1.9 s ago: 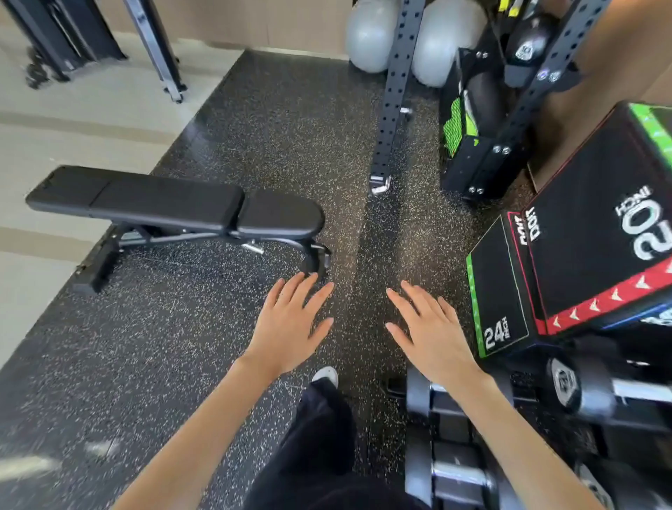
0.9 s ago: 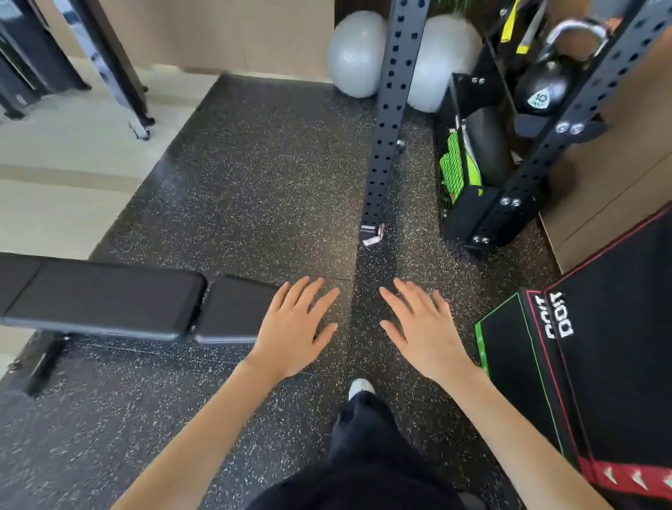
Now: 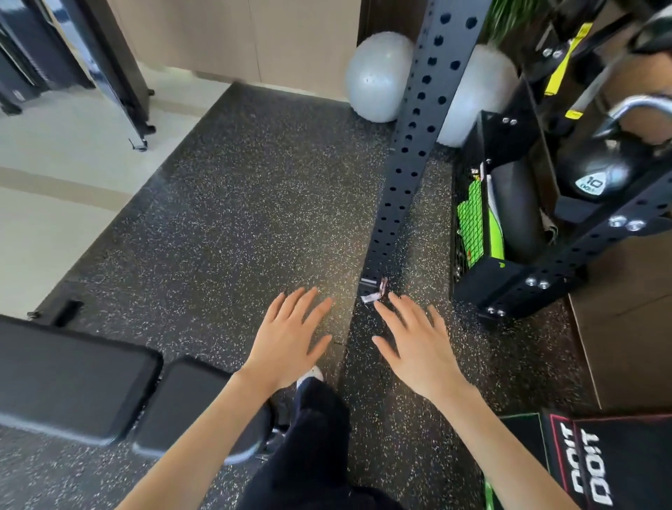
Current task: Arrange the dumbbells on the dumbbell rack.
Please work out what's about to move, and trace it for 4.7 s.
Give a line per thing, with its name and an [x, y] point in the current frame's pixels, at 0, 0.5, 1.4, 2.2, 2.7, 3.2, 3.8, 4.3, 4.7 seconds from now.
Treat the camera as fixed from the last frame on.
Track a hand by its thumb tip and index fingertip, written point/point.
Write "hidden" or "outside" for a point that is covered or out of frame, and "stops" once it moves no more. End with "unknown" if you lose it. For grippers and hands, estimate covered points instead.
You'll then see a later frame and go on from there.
left hand: [329, 334]/[325, 303] [284, 185]/[282, 169] [297, 83]/[298, 80] [335, 42]/[340, 43] [359, 46]/[363, 50] [401, 46]/[402, 51] [396, 126]/[397, 128] [391, 161]/[391, 163] [389, 163]/[389, 164]
right hand: [377, 336]/[382, 313] [329, 182]/[336, 171] [321, 80]/[328, 82] [359, 41]/[368, 54] [384, 40]/[392, 56] [419, 52]/[424, 58] [411, 133]/[415, 138] [400, 173]/[404, 170] [398, 177]/[401, 176]

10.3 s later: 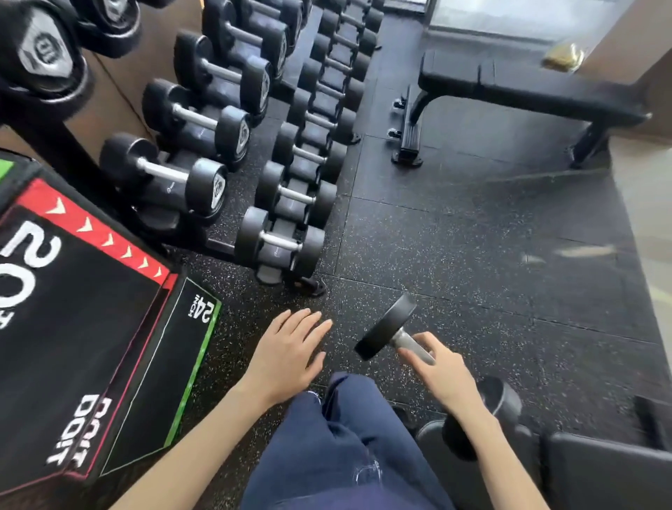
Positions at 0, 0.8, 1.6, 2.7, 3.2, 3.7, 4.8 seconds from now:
small black 2 kg dumbbell: [435, 368] [481, 196] [449, 71] outside outside outside outside
left hand: [321, 354]/[325, 327] [389, 177]/[386, 167] [384, 57]/[383, 56] outside outside outside outside
right hand: [399, 348]/[409, 345] [451, 185]/[455, 188] [427, 67]/[431, 72] outside outside outside outside

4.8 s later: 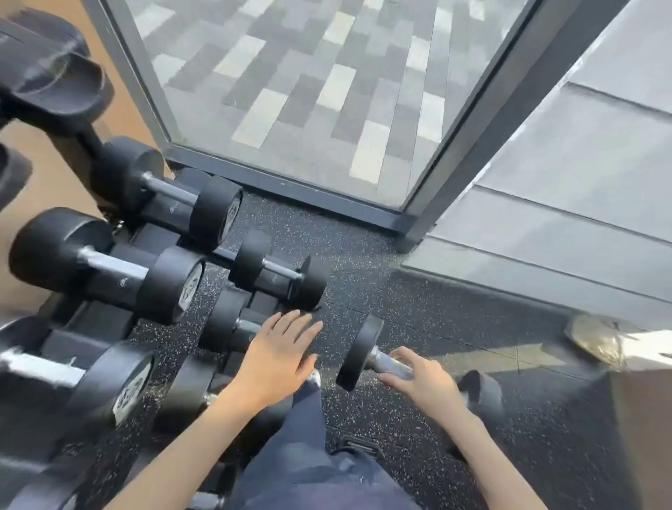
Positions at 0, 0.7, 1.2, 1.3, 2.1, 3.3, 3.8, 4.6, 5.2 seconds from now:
small black 2 kg dumbbell: [417, 380] [405, 222] [395, 121] [380, 112] [212, 24] hidden hidden outside outside
left hand: [310, 356]/[310, 332] [319, 234]/[309, 224] [343, 164]/[325, 160] [334, 157]/[316, 155] [217, 82]/[191, 92] [119, 65]/[100, 87] [120, 70]/[103, 94] [132, 80]/[105, 97] [200, 98]/[168, 108]
right hand: [377, 375]/[388, 359] [373, 235]/[375, 225] [375, 141]/[367, 134] [364, 131]/[354, 124] [213, 40]/[191, 40] unknown

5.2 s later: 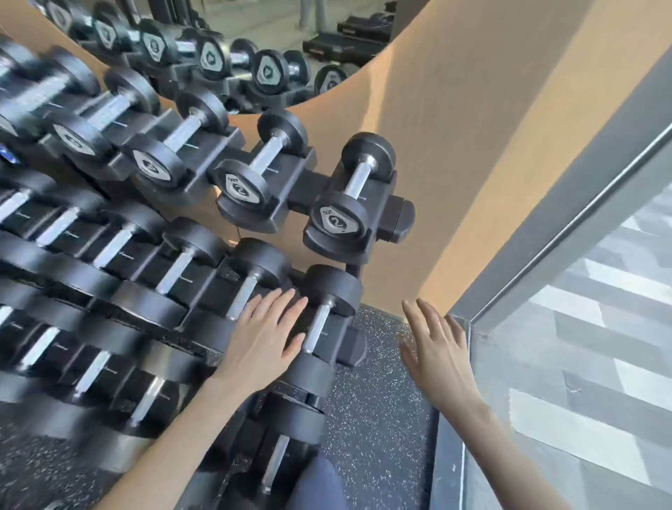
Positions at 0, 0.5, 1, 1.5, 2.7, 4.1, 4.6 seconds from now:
left hand: [298, 332]/[295, 305] [235, 491]/[239, 436] [226, 419]/[236, 375] [258, 259]/[272, 239] [335, 199]/[332, 193] [231, 169]/[237, 160] [231, 165]/[238, 160]
right hand: [402, 349]/[409, 305] [379, 509]/[386, 446] [353, 428]/[359, 372] [323, 265]/[337, 229] [359, 212]/[356, 210] [229, 171]/[238, 162] [232, 172]/[233, 161]

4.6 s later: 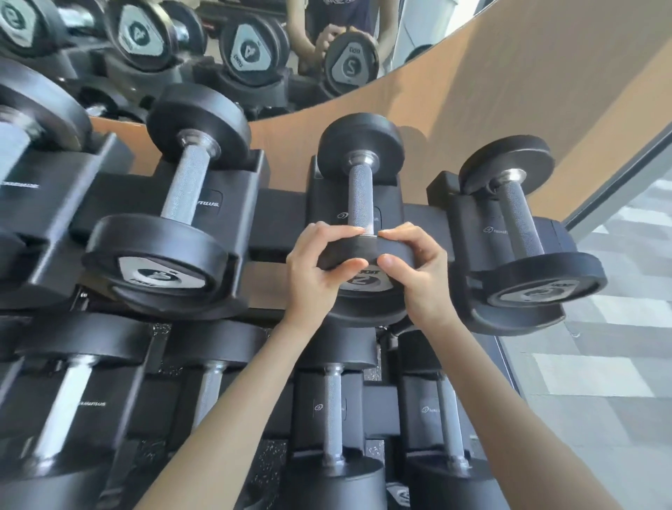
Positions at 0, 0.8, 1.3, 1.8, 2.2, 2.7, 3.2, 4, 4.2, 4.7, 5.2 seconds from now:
black 4 kg dumbbell: [184, 191] [184, 191] [184, 191] [184, 191] [194, 185] [197, 183] [190, 186] [200, 184] [183, 185] [189, 185] [202, 183]
left hand: [367, 244]/[357, 226] outside outside [56, 299]/[79, 242] [112, 257]/[136, 221] [124, 231]/[143, 207] [115, 234]/[137, 223] [158, 243]/[160, 217] [89, 243]/[132, 226] [112, 233]/[150, 214] [166, 225]/[176, 217]
right hand: [376, 256]/[377, 236] outside/[392, 474] outside/[243, 494] [122, 274]/[145, 217] [90, 248]/[149, 222] [149, 238]/[166, 221] [70, 252]/[136, 223] [124, 227]/[157, 224] [87, 234]/[137, 227] [180, 233]/[178, 228] [189, 239]/[198, 229]

